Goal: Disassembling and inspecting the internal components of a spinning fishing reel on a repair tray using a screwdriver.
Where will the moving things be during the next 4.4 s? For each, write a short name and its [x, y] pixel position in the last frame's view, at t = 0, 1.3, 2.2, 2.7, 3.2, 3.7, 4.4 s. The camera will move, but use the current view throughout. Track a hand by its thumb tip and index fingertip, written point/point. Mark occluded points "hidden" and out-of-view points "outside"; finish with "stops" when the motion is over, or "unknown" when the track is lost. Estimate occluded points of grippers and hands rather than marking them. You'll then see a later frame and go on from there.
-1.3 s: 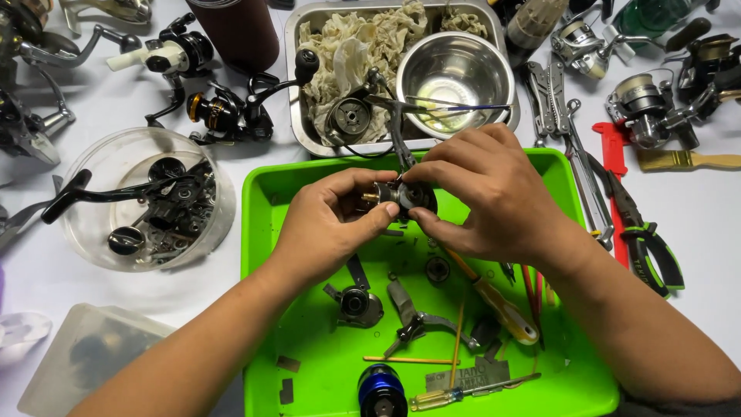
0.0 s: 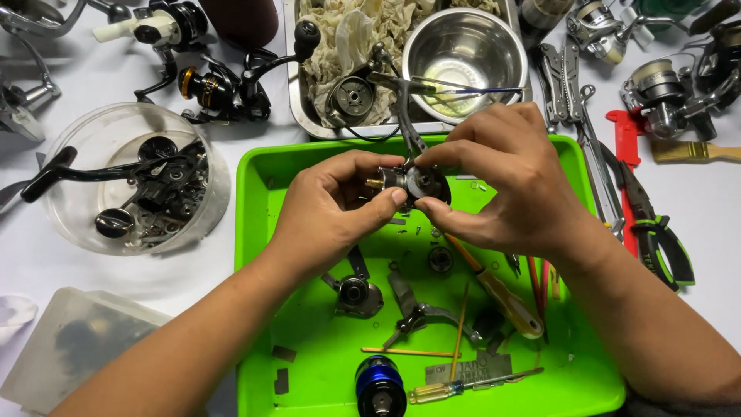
open spinning reel body with silver gear: [415, 183] [419, 193] stops
right hand: [421, 198]/[426, 165] [431, 182]/[433, 177] [430, 184]/[427, 179] [429, 188]/[430, 185] [429, 187]/[431, 181] [430, 187]/[431, 181] [424, 189]/[431, 182]

